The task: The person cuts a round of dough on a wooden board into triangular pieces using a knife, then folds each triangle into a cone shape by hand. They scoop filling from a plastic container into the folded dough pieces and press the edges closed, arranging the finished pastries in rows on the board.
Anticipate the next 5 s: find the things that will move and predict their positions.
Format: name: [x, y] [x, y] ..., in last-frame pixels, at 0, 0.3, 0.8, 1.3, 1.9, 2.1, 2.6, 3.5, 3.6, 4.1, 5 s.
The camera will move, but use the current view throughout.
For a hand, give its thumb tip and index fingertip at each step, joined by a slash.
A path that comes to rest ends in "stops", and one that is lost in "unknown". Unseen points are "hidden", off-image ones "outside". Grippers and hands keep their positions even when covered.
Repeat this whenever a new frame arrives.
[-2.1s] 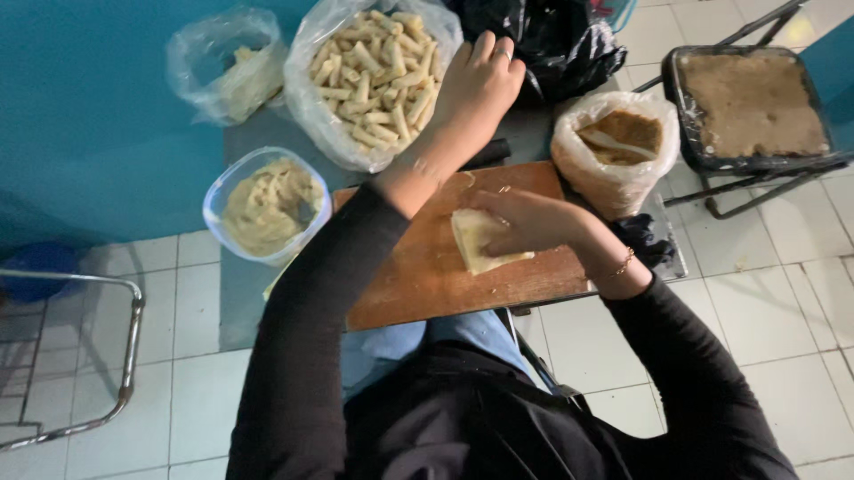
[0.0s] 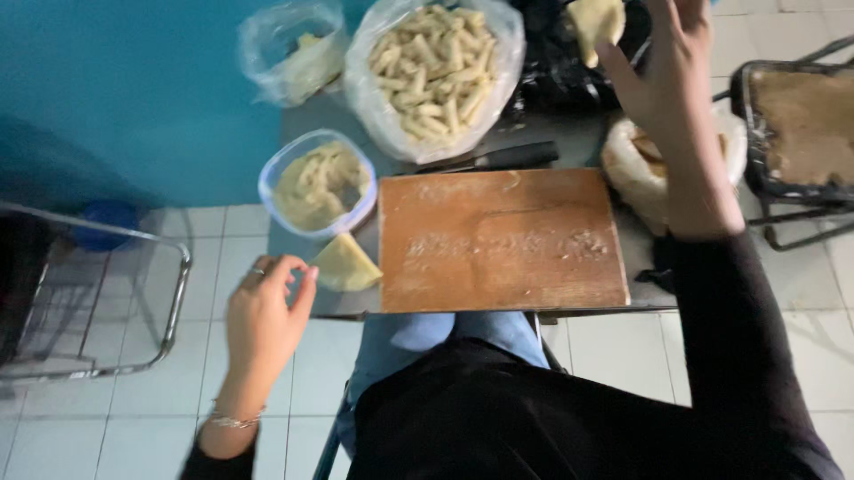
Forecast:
thick folded stack of pastry sheets: [595, 24] [577, 53] stops
wooden cutting board: [499, 240] [499, 240] [499, 240] [499, 240] [487, 245] [483, 236] [482, 230] stops
small stack of triangular pastry sheets: [346, 263] [346, 263] [350, 276] [351, 273] [343, 271] [341, 272] [430, 264] [447, 280] [447, 281] [452, 279] [423, 275]
left hand: [319, 264]/[303, 260] [331, 286]/[304, 270] [354, 304]/[333, 269] [347, 303]/[334, 268] [331, 282]/[310, 275] [328, 284]/[311, 281] [429, 290]/[419, 264] [464, 307]/[443, 288] [464, 303]/[444, 286] [454, 294]/[442, 286] [405, 292]/[384, 293]
right hand: [594, 73]/[623, 22] [487, 268]/[480, 234] [460, 336]/[437, 281] [500, 207]/[491, 179] [455, 321]/[436, 290] [453, 311]/[440, 281] [429, 311]/[436, 293] [470, 287]/[466, 286] [470, 288]/[467, 286] [458, 294]/[463, 273] [607, 229]/[602, 226]

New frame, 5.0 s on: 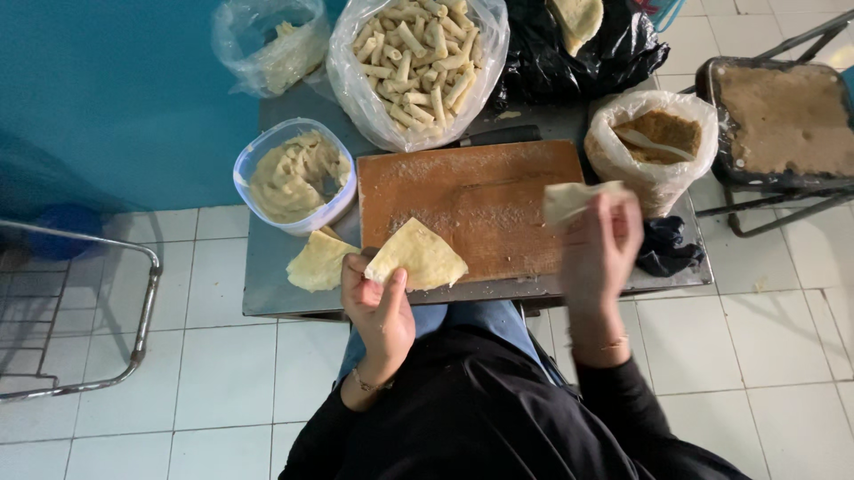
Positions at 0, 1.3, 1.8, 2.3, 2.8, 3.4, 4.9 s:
small stack of triangular pastry sheets: [416, 257] [444, 251] [441, 248] [450, 255] [442, 259] [440, 270] [422, 253]
thin triangular pastry sheet: [576, 203] [557, 226] stops
thin triangular pastry sheet: hidden hidden hidden hidden [465, 253] [526, 220] [493, 233]
left hand: [402, 270]/[379, 273] [437, 271]/[441, 277] [452, 274]/[451, 272] [447, 272]/[443, 272] [439, 269]/[432, 273] [410, 272]/[403, 284] [402, 256]/[400, 263]
right hand: [604, 199]/[599, 197] [451, 279]/[450, 253] [462, 263]/[461, 254] [462, 263]/[464, 261] [483, 238]/[478, 244] [561, 197]/[537, 193] [524, 238]/[504, 219]

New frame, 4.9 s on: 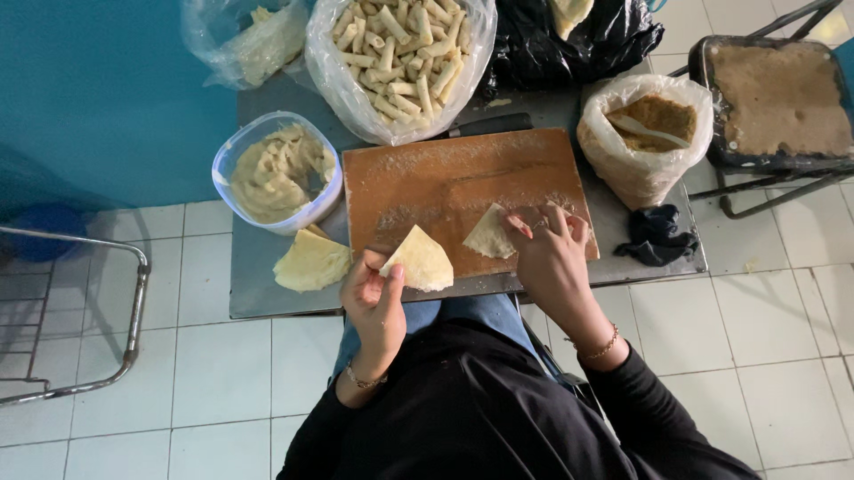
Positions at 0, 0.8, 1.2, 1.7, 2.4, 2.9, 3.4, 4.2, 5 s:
small stack of triangular pastry sheets: [419, 261] [432, 251] [432, 256] [442, 268] [433, 265] [423, 252] [420, 250] [429, 242] [425, 259]
thin triangular pastry sheet: hidden hidden hidden hidden hidden hidden hidden [456, 259] [444, 274]
left hand: [399, 265]/[396, 272] [438, 271]/[439, 268] [447, 277]/[437, 276] [432, 276]/[427, 280] [411, 268]/[416, 270] [403, 256]/[402, 257] [400, 256]/[401, 262] [432, 264]/[409, 235] [422, 271]/[406, 240]
right hand: [524, 239]/[503, 220] [448, 270]/[451, 258] [455, 264]/[458, 261] [468, 251]/[465, 252] [450, 290]/[454, 267] [444, 273]/[444, 265] [445, 274]/[446, 266] [472, 240]/[465, 239] [455, 265]/[460, 261]

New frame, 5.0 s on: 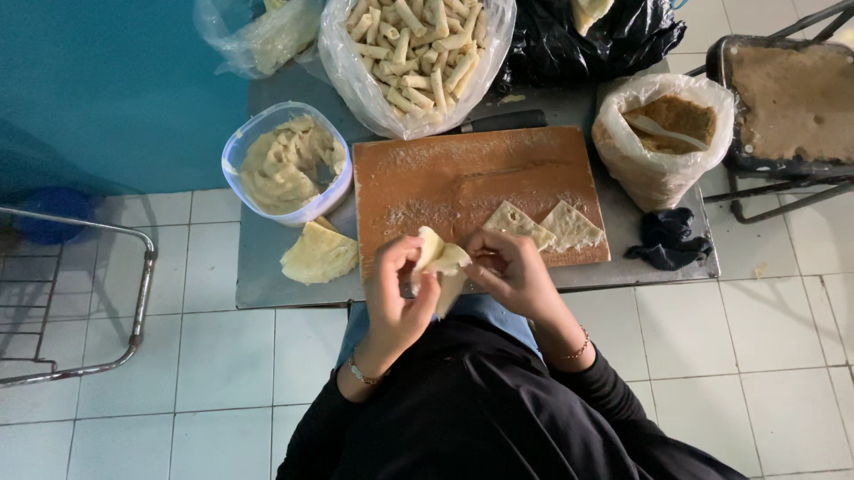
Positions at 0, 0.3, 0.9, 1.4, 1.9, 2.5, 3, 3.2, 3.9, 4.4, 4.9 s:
small stack of triangular pastry sheets: [434, 257] [407, 257] [441, 264] [429, 269] [432, 268] [435, 271] [435, 271] [439, 270] [409, 246] [400, 246] [385, 240]
thin triangular pastry sheet: [452, 273] [459, 256] [463, 253] [481, 250] [480, 246] [477, 261] [476, 251] [481, 251] [456, 244] [448, 240] [441, 236]
left hand: [431, 269]/[415, 238] [398, 259]/[374, 240] [442, 284]/[432, 278] [430, 277]/[406, 277] [433, 283]/[418, 292] [453, 273]/[441, 251] [446, 267]/[441, 265] [448, 267]/[439, 264] [397, 246]/[387, 253] [389, 243]/[379, 251] [372, 241]/[361, 244]
right hand: [465, 264]/[469, 260] [483, 245]/[495, 251] [459, 253]/[476, 218] [464, 249]/[498, 237] [470, 255]/[491, 225] [463, 260]/[497, 234] [461, 246]/[489, 236] [466, 244]/[491, 242] [473, 236]/[484, 228] [436, 230]/[443, 194] [445, 236]/[444, 215]

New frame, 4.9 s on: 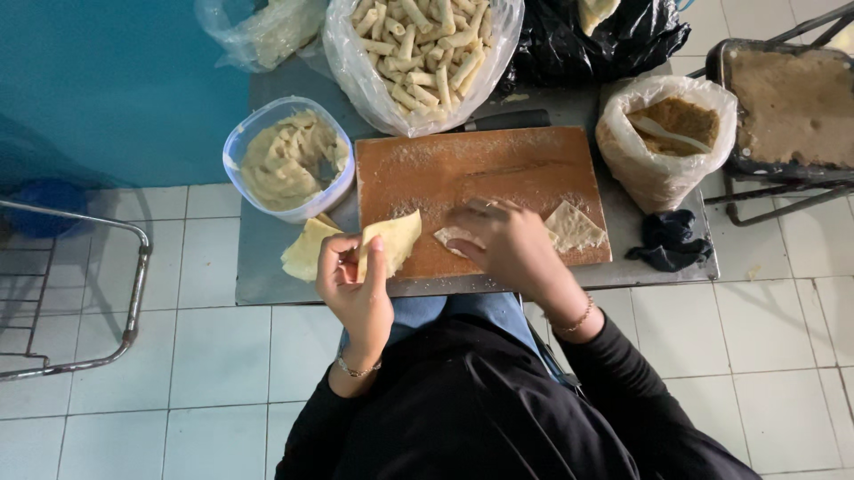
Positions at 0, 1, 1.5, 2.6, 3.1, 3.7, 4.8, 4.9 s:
small stack of triangular pastry sheets: [391, 241] [391, 241] [419, 248] [440, 253] [434, 262] [443, 270] stops
thin triangular pastry sheet: hidden hidden hidden hidden [455, 241] [505, 246] stops
left hand: [378, 242]/[366, 245] [379, 242]/[366, 245] [409, 240]/[407, 230] [456, 279]/[430, 235] [437, 275]/[414, 244] [429, 279]/[412, 255] [429, 279]/[409, 271] [429, 280]/[409, 272]
right hand: [452, 238]/[452, 217] [466, 225]/[470, 216] [440, 268]/[441, 249] [460, 270]/[456, 260] [479, 247]/[469, 234] [488, 238]/[496, 234] [474, 247]/[515, 224] [476, 246]/[516, 227]

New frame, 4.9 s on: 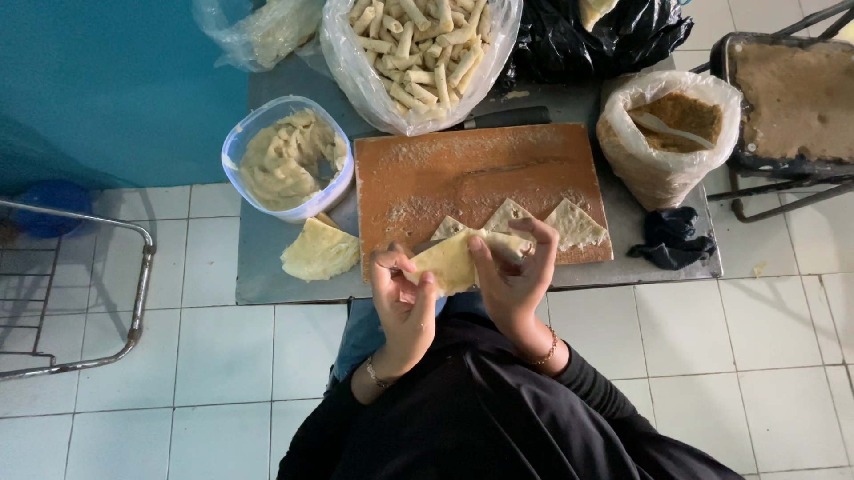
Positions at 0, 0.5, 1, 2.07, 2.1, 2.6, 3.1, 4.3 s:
small stack of triangular pastry sheets: [446, 263] [418, 252] [350, 233] [380, 224] [394, 224] [443, 239] [441, 251] [422, 252]
thin triangular pastry sheet: [506, 247] [498, 234] [476, 220] [404, 228] stops
thin triangular pastry sheet: hidden hidden hidden hidden hidden hidden [446, 237] [495, 228]
left hand: [430, 276]/[410, 269] [405, 267]/[382, 262] [337, 252]/[309, 247] [376, 244]/[351, 232] [386, 246]/[362, 233] [435, 264]/[400, 228] [434, 255]/[408, 227] [402, 247]/[389, 236]
right hand: [476, 242]/[516, 223] [492, 222]/[522, 192] [472, 229]/[478, 169] [411, 259]/[421, 228] [411, 262]/[422, 234] [446, 262]/[445, 252] [461, 256]/[451, 244] [526, 212]/[518, 210]

